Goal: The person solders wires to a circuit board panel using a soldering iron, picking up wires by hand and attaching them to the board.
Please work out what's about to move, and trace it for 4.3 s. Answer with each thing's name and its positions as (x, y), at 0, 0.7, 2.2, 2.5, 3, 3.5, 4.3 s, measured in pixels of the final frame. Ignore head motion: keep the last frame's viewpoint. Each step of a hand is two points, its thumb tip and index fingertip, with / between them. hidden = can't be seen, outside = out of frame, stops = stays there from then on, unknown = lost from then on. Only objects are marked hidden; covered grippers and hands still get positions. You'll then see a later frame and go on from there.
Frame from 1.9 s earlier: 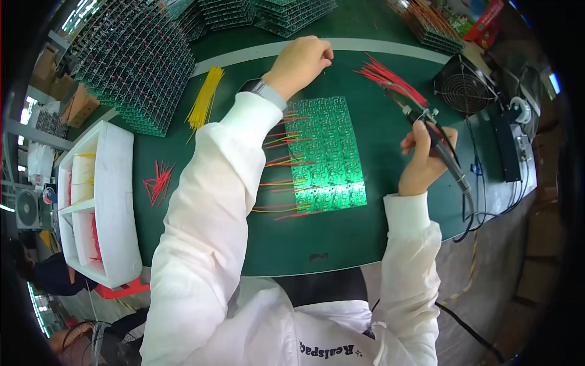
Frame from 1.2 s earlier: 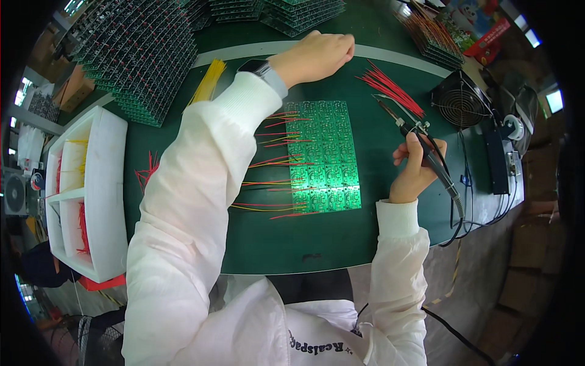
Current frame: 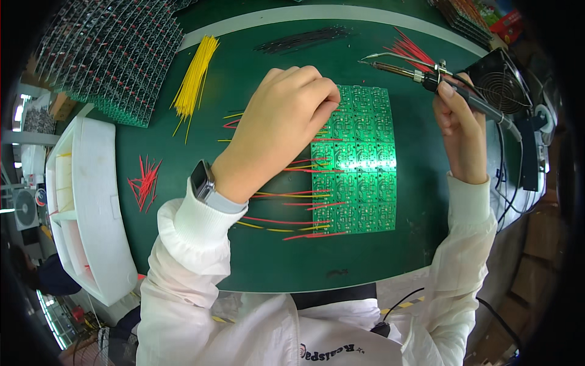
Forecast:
soldering iron with solder feeder: (445, 87) (424, 116) (425, 118) (423, 118) stops
left hand: (333, 105)/(330, 100) (319, 111)/(324, 104) stops
right hand: (442, 85)/(443, 90) (428, 113)/(431, 113) (430, 119)/(424, 107) (429, 117)/(425, 109) (429, 115)/(425, 106) (427, 113)/(426, 113) (429, 114)/(423, 107)

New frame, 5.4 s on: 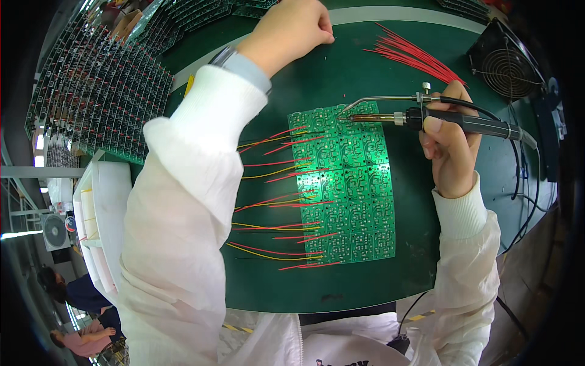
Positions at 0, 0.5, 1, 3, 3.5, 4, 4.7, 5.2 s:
soldering iron with solder feeder: (428, 119) (429, 121) (446, 143) (423, 163) (424, 160) (424, 160) (443, 148) (438, 152)
thin black wire: hidden hidden hidden (337, 162) (336, 161) (336, 161) (282, 171) (282, 171)
left hand: (327, 38)/(320, 33) (341, 29)/(331, 28) (318, 153)/(319, 147) (315, 166)/(318, 162) (314, 165)/(318, 161) (313, 165)/(317, 162) (285, 87)/(284, 75) (316, 48)/(311, 44)
right hand: (428, 118)/(436, 118) (429, 121)/(435, 118) (451, 142)/(458, 138) (423, 170)/(432, 152) (425, 165)/(434, 137) (426, 163)/(437, 149) (446, 149)/(453, 146) (437, 154)/(449, 148)

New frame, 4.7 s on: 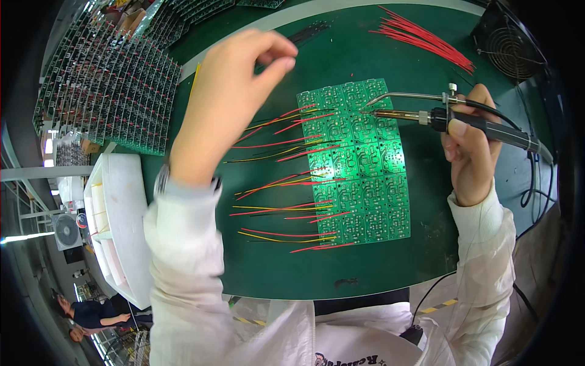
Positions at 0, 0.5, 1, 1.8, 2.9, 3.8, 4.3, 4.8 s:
soldering iron with solder feeder: (452, 120) (447, 124) (456, 138) (444, 177) (442, 174) (442, 173) (441, 165) (445, 165)
thin black wire: hidden hidden hidden (348, 170) (348, 169) (347, 169) (347, 169) (332, 172)
left hand: (288, 66)/(287, 54) (318, 30)/(313, 27) (316, 142)/(323, 133) (329, 178)/(334, 173) (327, 177)/(333, 168) (327, 173)/(332, 166) (327, 172)/(332, 167) unknown
right hand: (454, 120)/(462, 119) (446, 126)/(458, 121) (457, 143)/(467, 138) (444, 187)/(463, 168) (440, 185)/(458, 164) (443, 183)/(454, 144) (447, 170)/(448, 137) (451, 171)/(447, 141)

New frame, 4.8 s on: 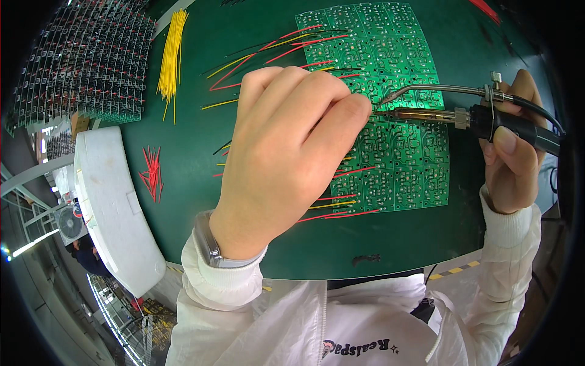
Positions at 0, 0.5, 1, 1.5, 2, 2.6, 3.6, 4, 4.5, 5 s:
soldering iron with solder feeder: (489, 123) (500, 121) (500, 123) (493, 117) (494, 118) (502, 180) (495, 181) stops
thin black wire: (355, 118) (333, 121) (309, 125) stops
right hand: (500, 131)/(488, 95) (510, 125)/(510, 111) (501, 127)/(511, 119) (492, 126)/(503, 115) (492, 125)/(504, 117) (498, 190)/(513, 171) (499, 201)/(515, 163) stops

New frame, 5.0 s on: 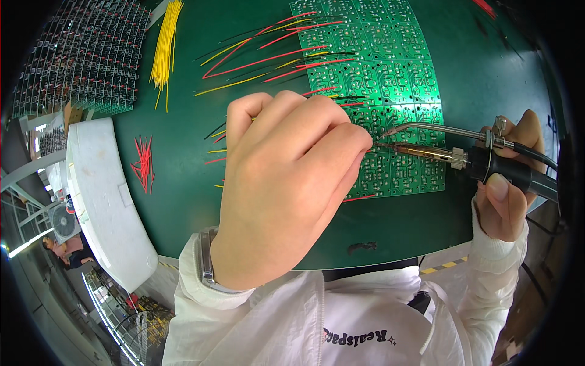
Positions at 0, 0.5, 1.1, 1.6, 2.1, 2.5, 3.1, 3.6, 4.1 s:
soldering iron with solder feeder: (487, 165) (486, 165) (486, 165) (487, 170) (486, 167) (487, 167) (512, 150) (502, 144) (500, 145)
thin black wire: (375, 144) (374, 143) (375, 144) (375, 144) (376, 143) (374, 144) (346, 152) (315, 162) (315, 162)
left hand: (341, 153)/(355, 144) (345, 151)/(355, 144) (343, 152)/(354, 146) (342, 152)/(353, 145) (342, 152)/(353, 145) (343, 152)/(354, 145) (310, 109)/(317, 82) outside outside
right hand: (492, 186)/(510, 151) (488, 185)/(511, 153) (490, 186)/(511, 154) (487, 191)/(511, 158) (488, 189)/(511, 158) (494, 187)/(513, 155) (519, 159)/(525, 143) (497, 152)/(511, 143) (496, 153)/(509, 143)

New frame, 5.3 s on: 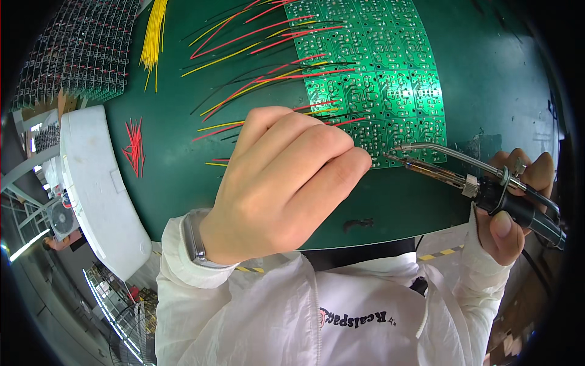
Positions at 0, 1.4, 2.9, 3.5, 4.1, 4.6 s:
soldering iron with solder feeder: (496, 197) (481, 190) (476, 190) (529, 115) (507, 24) (484, 11)
thin black wire: (373, 159) (368, 162) (363, 159) (333, 166) (303, 174) (303, 174)
left hand: (335, 173)/(353, 160) (332, 164)/(347, 159) (329, 162)/(343, 156) (333, 166)/(342, 162) (183, 40)/(175, 34) (164, 9)/(162, 11)
right hand: (494, 221)/(518, 187) (479, 213)/(505, 168) (466, 218)/(500, 169) (543, 146)/(532, 106) (495, 17)/(496, 18) outside/(472, 4)

